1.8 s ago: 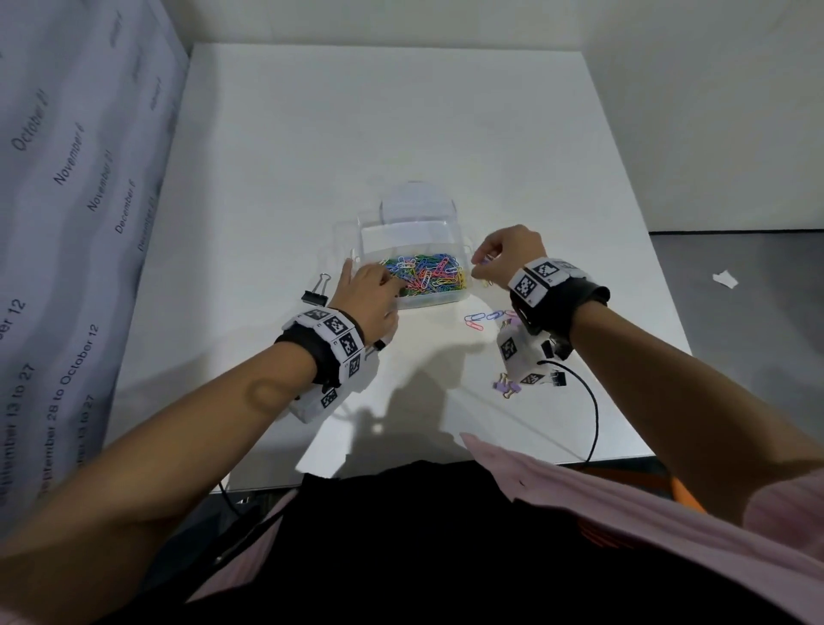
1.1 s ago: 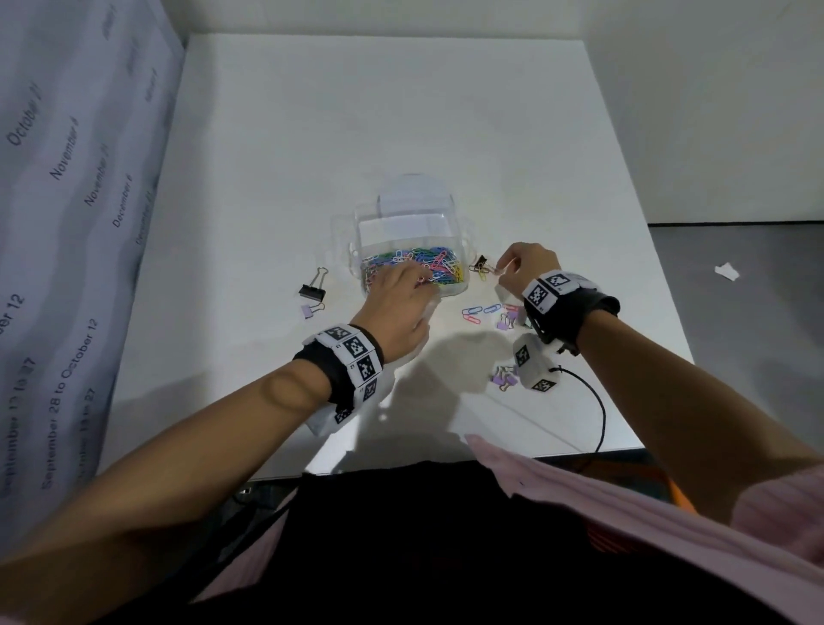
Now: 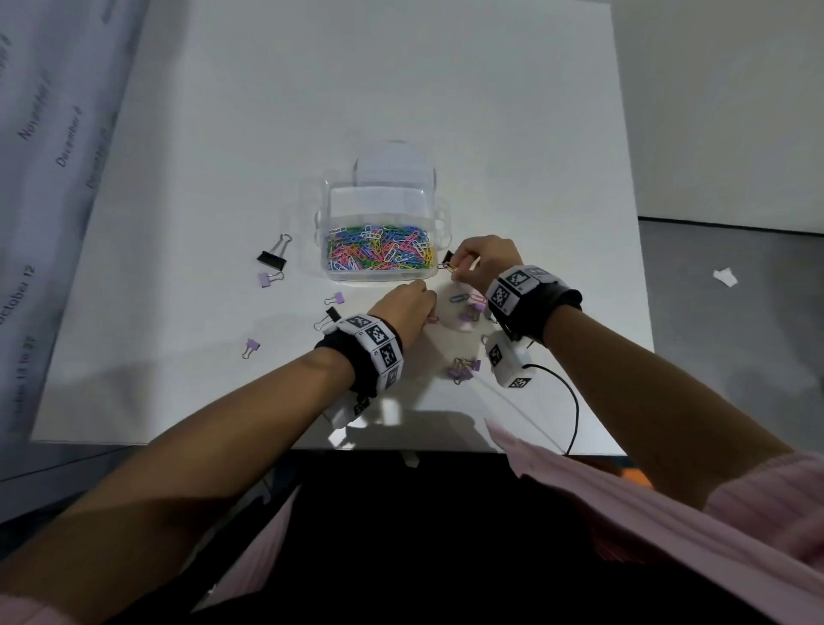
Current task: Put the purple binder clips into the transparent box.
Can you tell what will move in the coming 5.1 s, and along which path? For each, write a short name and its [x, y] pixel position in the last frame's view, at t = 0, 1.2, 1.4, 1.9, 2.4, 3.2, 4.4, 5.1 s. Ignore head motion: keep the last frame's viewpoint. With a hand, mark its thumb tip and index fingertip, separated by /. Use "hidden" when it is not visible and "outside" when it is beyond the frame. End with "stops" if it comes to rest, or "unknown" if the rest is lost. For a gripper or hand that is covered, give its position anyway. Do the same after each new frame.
large black binder clip: [272, 259] [272, 259] [272, 259] [272, 259] [272, 259] [272, 259] [272, 259] [285, 278]
large black binder clip: hidden hidden hidden hidden hidden [522, 282] hidden [493, 296]
left hand: [425, 313]/[424, 313] [399, 313]/[399, 314] [354, 255]/[360, 247] [424, 288]/[441, 284] [443, 299]/[449, 291] [448, 311]/[451, 310] [363, 274]/[356, 248] [294, 298]/[286, 263]
right hand: [464, 269]/[451, 268] [432, 239]/[424, 239] [441, 245]/[436, 228] [495, 297]/[486, 295] [478, 301]/[476, 297] [493, 304]/[494, 313] [424, 238]/[419, 237] [463, 315]/[476, 272]

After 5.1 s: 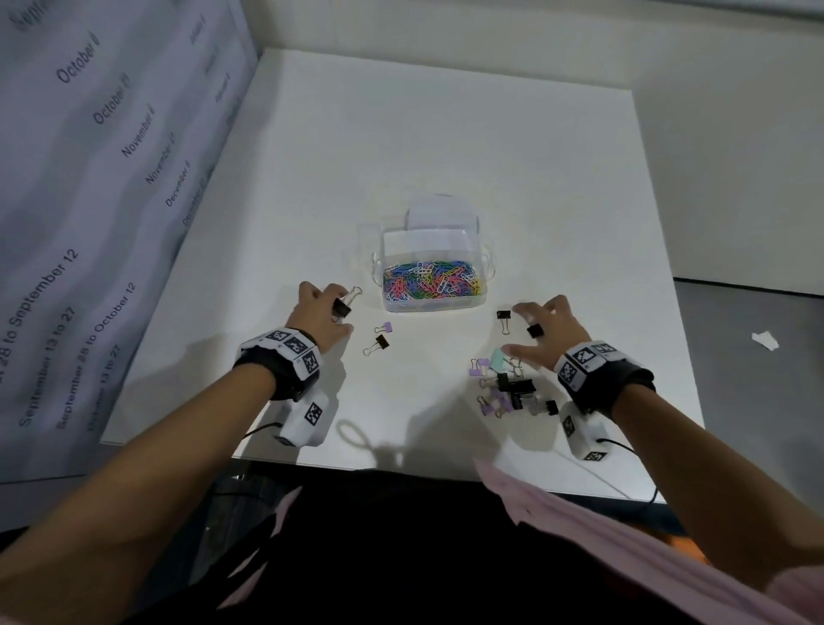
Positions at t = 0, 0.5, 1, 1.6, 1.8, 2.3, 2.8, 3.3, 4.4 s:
large black binder clip: [341, 307] [400, 331] stops
mint green binder clip: [498, 361] [498, 361] [498, 361] [436, 364] [448, 364] [495, 348] [477, 369] stops
large black binder clip: [536, 330] [458, 332] stops
large black binder clip: [521, 385] [512, 385] [503, 384] [489, 382] [485, 382] [473, 380] [473, 380] [473, 380] [473, 355]
small black binder clip: [381, 341] [381, 341] [381, 341] [418, 362] stops
medium black binder clip: [503, 381] [503, 381] [503, 381] [503, 381] [503, 381] [503, 381] [503, 381] [436, 422] [422, 389]
small black binder clip: [551, 407] [551, 407] [551, 407] [551, 407] [551, 407] [551, 407] [551, 407] [487, 402] [456, 396]
purple binder clip: hidden hidden [322, 369] hidden hidden hidden [394, 358] [394, 358] hidden
left hand: [347, 326]/[342, 294] [375, 355]/[370, 308] [330, 385]/[332, 352] [415, 375]/[422, 350] [421, 365]/[428, 342] [431, 331]/[428, 337] [418, 292]/[433, 268] [434, 436]/[440, 396] [400, 322]/[413, 297]
right hand: [504, 349]/[516, 310] [457, 351]/[454, 320] [506, 418]/[509, 379] [429, 378]/[435, 358] [447, 373]/[441, 361] [491, 359]/[485, 345] [510, 389]/[515, 372] [479, 420]/[491, 389] [486, 329]/[487, 285]

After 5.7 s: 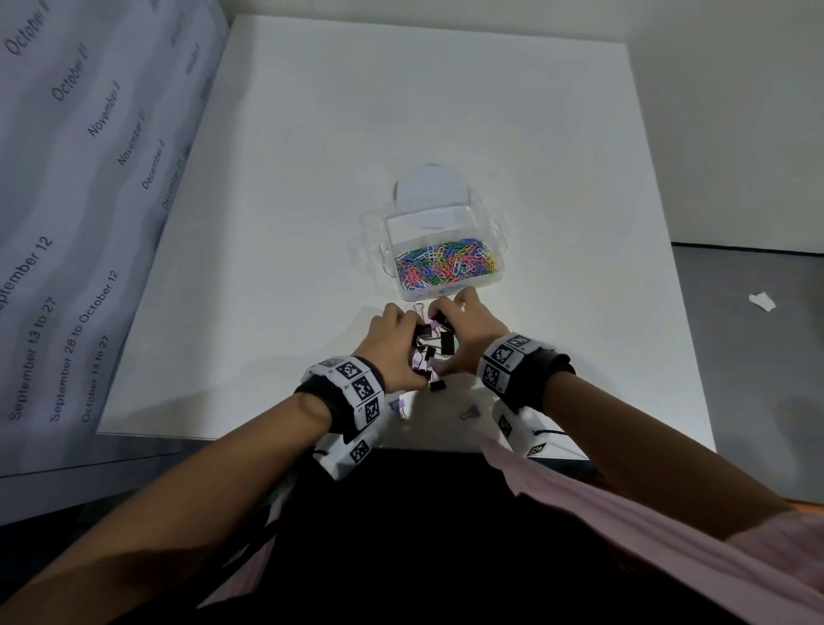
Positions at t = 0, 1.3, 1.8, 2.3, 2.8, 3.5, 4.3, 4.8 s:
large black binder clip: hidden [413, 248] [429, 204] hidden hidden hidden hidden hidden
mint green binder clip: [474, 342] [474, 342] [474, 342] [474, 342] [474, 342] [474, 342] [452, 350] hidden
small black binder clip: [439, 314] [439, 314] [439, 314] [439, 314] [439, 314] [439, 314] [439, 344] hidden
purple binder clip: [400, 310] [400, 310] [400, 310] [400, 310] [400, 310] [400, 310] [409, 354] hidden
left hand: [430, 381]/[417, 327] [404, 254]/[415, 255] [419, 214]/[424, 217] [405, 219]/[426, 205] [402, 258]/[393, 216] [404, 364]/[382, 307] [406, 362]/[413, 349] [394, 361]/[407, 350]
right hand: [430, 371]/[432, 317] [473, 324]/[465, 331] [487, 308]/[473, 313] [468, 195]/[455, 202] [478, 211]/[470, 206] [485, 328]/[483, 307] [437, 370]/[432, 339] [450, 339]/[455, 325]

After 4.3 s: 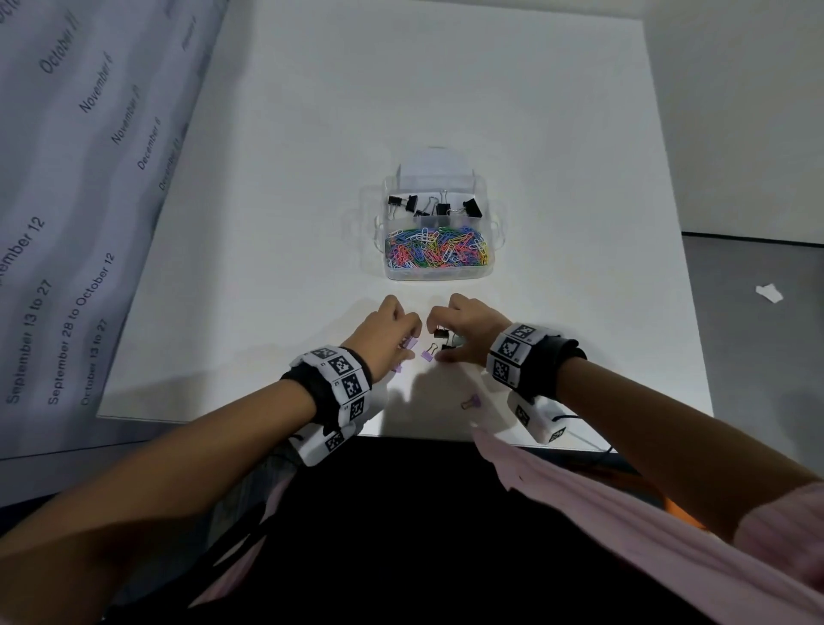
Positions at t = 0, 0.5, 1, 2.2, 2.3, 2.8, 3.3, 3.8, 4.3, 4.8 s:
mint green binder clip: [453, 339] hidden hidden [476, 211] stops
purple binder clip: [429, 354] [429, 354] [429, 354] [429, 354] [429, 354] [429, 354] [429, 354] [428, 345] [427, 333] hidden
left hand: [407, 350]/[414, 337] [394, 349]/[408, 338] [395, 329]/[399, 323] [407, 194]/[419, 178] [403, 200]/[419, 182] [391, 339]/[396, 302] [384, 315]/[374, 313] [341, 284]/[352, 286] [347, 288]/[332, 292] [345, 297]/[338, 295]
right hand: [438, 358]/[434, 327] [452, 328]/[457, 313] [486, 257]/[479, 272] [509, 302]/[497, 300] [493, 340]/[485, 323] [467, 405]/[463, 390] [462, 338]/[445, 340] [426, 352]/[424, 336] [427, 338]/[420, 334] [395, 377]/[374, 362]

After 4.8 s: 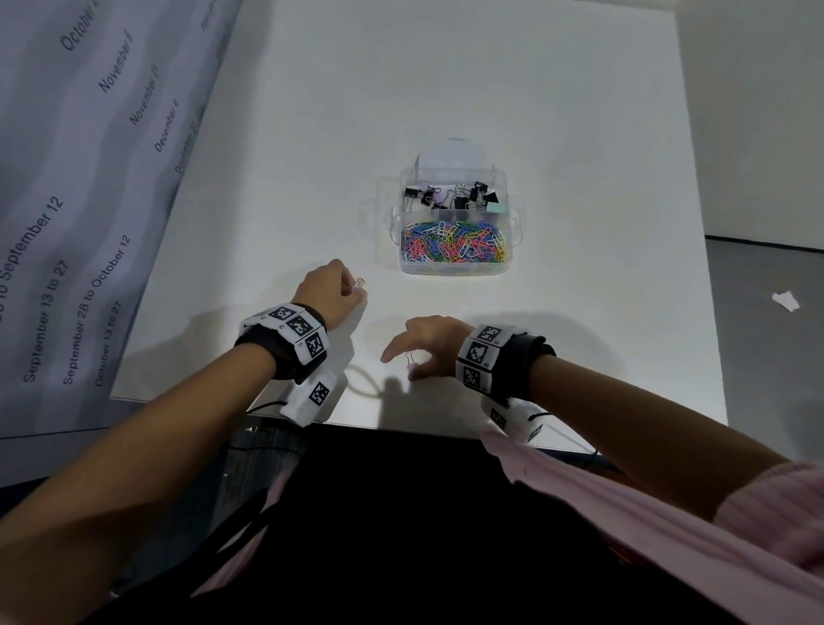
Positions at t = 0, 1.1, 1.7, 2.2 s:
mint green binder clip: [496, 207] [496, 207] [472, 192] [452, 178]
left hand: [358, 289]/[351, 286] [424, 185]/[445, 183] [470, 218]/[500, 220] [440, 173]/[450, 162]
right hand: [406, 372]/[386, 355] [441, 330]/[434, 331] [510, 220]/[497, 231] [493, 186]/[483, 190]

